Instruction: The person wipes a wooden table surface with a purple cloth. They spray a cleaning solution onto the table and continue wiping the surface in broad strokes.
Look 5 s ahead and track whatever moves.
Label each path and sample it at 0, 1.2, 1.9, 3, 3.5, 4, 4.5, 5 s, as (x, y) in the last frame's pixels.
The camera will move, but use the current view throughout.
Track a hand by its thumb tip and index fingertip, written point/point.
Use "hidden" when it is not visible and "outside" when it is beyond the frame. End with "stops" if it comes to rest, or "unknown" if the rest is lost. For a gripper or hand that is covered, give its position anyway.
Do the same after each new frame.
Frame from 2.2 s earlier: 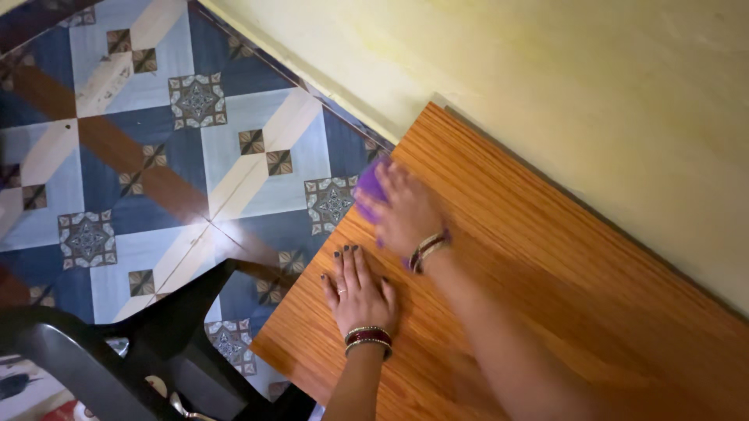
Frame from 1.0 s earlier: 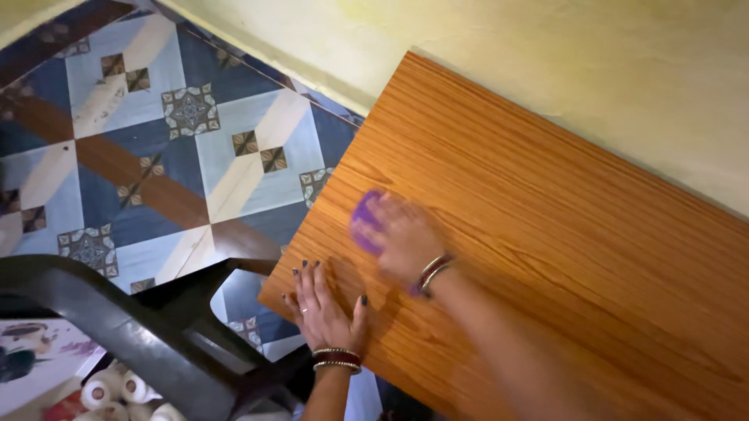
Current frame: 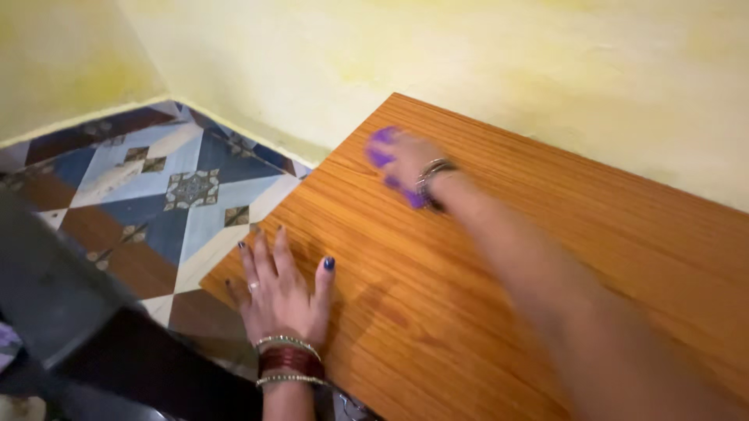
purple cloth: (393, 161) (414, 254) (416, 185) (434, 288) (361, 177) (612, 245) outside outside
left hand: (326, 260)/(273, 230) (313, 261)/(241, 209) (311, 275)/(253, 215) (317, 299)/(251, 223) (328, 277)/(263, 223) (327, 272)/(278, 235) outside/(492, 329) outside/(513, 332)
right hand: (389, 181)/(377, 148) (413, 278)/(381, 230) (409, 193)/(398, 160) (437, 317)/(399, 267) (356, 202)/(341, 173) (582, 247)/(601, 205) outside/(669, 397) outside/(658, 418)

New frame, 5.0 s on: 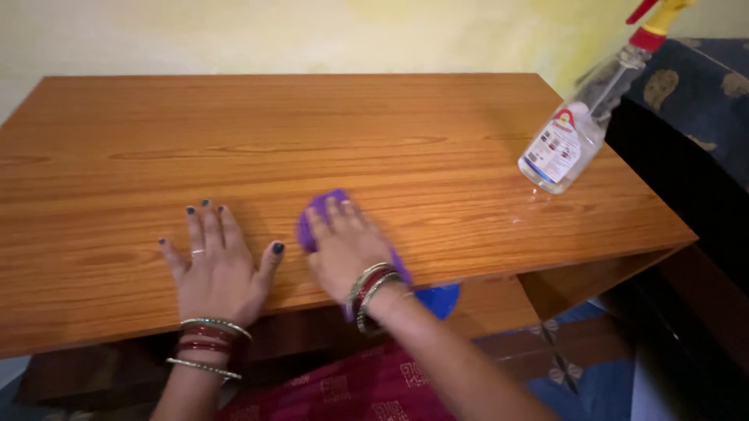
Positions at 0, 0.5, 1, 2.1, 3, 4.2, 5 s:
purple cloth: (339, 234) (522, 216) (413, 217) (475, 192) (457, 210) stops
clear spray bottle with red and yellow trigger: (579, 129) (579, 129) (579, 129) (579, 129) (522, 81) (430, 89) (459, 4)
left hand: (276, 243)/(217, 208) (281, 249)/(232, 207) (280, 247)/(239, 206) (278, 230)/(230, 195) (449, 159)/(399, 112) (386, 113)/(386, 105) (457, 35)/(433, 49)
right hand: (320, 257)/(323, 206) (505, 220)/(513, 185) (397, 233)/(398, 192) (450, 197)/(459, 165) (535, 39)/(535, 48) outside outside

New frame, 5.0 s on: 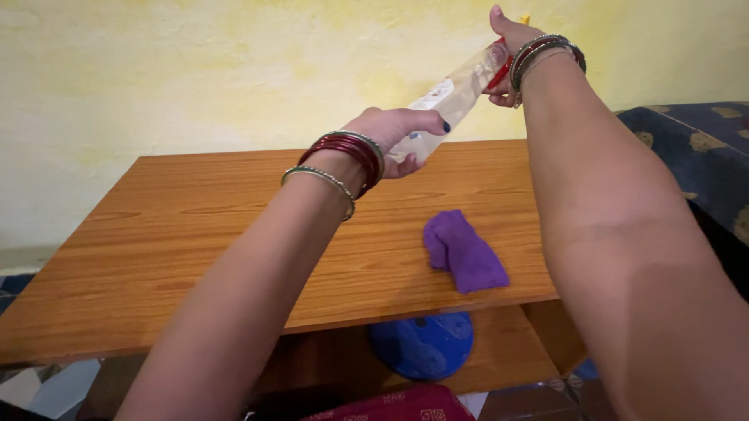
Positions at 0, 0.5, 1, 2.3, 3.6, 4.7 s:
purple cloth: (463, 250) (463, 250) (463, 250) (463, 250) (463, 250) (502, 188)
clear spray bottle with red and yellow trigger: (451, 99) (452, 106) (460, 122) (748, 349) outside hidden
left hand: (441, 125)/(429, 131) (452, 134)/(440, 141) (462, 150)/(449, 151) (683, 334)/(679, 313) (643, 348)/(643, 307) (391, 212)/(376, 202)
right hand: (494, 9)/(495, 52) (495, 19)/(496, 56) (499, 36)/(500, 71) outside (710, 358)/(724, 337) (490, 188)/(492, 189)

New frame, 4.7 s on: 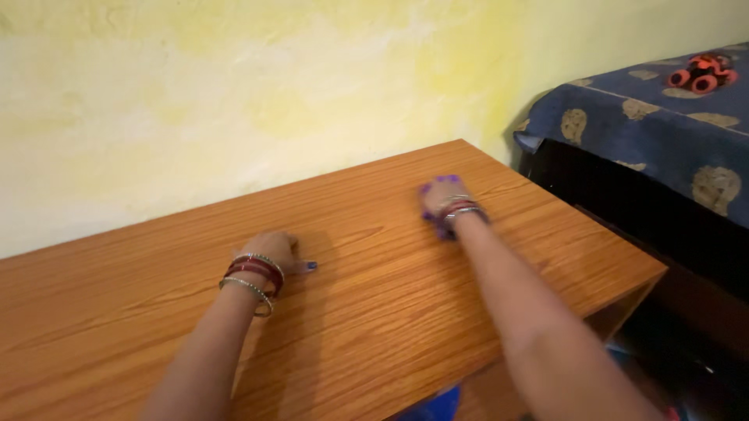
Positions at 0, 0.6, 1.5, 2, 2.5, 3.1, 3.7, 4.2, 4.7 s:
purple cloth: (442, 199) (383, 190) (326, 191) (469, 158) (508, 180) (615, 245) (389, 371) (455, 274) (426, 218)
left hand: (313, 267)/(292, 257) (306, 281)/(282, 258) (304, 287)/(287, 251) (311, 285)/(296, 236) (299, 280)/(281, 233) (327, 306)/(289, 278) outside/(183, 399) outside/(196, 393) outside/(195, 392)
right hand: (428, 203)/(432, 203) (379, 197)/(369, 187) (320, 193)/(314, 191) (455, 154)/(461, 154) (490, 181)/(499, 169) (593, 260)/(599, 227) (369, 400)/(362, 344) (449, 300)/(443, 256) (423, 225)/(415, 204)

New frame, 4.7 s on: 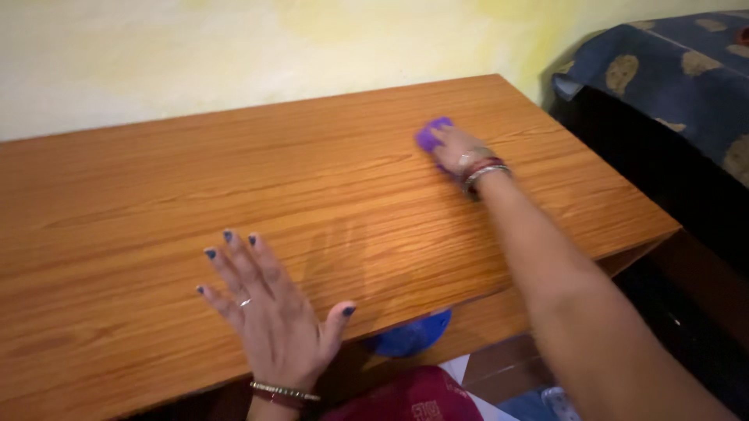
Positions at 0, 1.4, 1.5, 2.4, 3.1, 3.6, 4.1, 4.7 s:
purple cloth: (442, 143) (333, 267) (361, 288) (431, 268) (448, 250) (442, 231) (470, 185) (584, 166)
left hand: (349, 298)/(252, 240) (342, 294)/(258, 244) (342, 292)/(257, 243) (354, 306)/(264, 236) (452, 292)/(374, 217) (458, 298)/(380, 225) (447, 299)/(372, 230) (447, 292)/(371, 220)
right hand: (439, 149)/(433, 128) (316, 299)/(294, 292) (362, 317)/(335, 309) (440, 293)/(406, 280) (453, 268)/(426, 250) (447, 254)/(420, 231) (468, 202)/(452, 179) (583, 178)/(571, 156)

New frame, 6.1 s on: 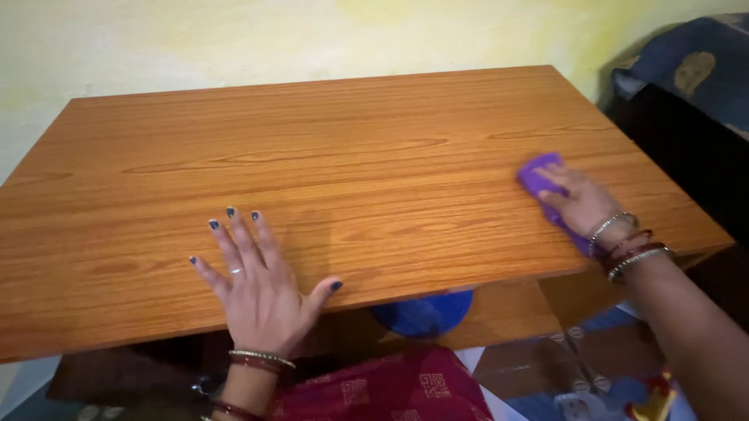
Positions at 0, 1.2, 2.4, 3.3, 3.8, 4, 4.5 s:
purple cloth: (551, 189) (523, 188) (601, 185) (389, 145) (382, 221) (358, 173) (382, 245)
left hand: (340, 275)/(257, 214) (326, 244)/(259, 207) (374, 260)/(312, 205) (387, 256)/(317, 192) (334, 281)/(244, 219) (336, 271)/(247, 211) (333, 266)/(244, 207)
right hand: (538, 195)/(534, 169) (510, 200)/(504, 182) (582, 190)/(586, 170) (379, 161)/(367, 134) (400, 234)/(359, 224) (362, 186)/(335, 166) (381, 268)/(368, 263)

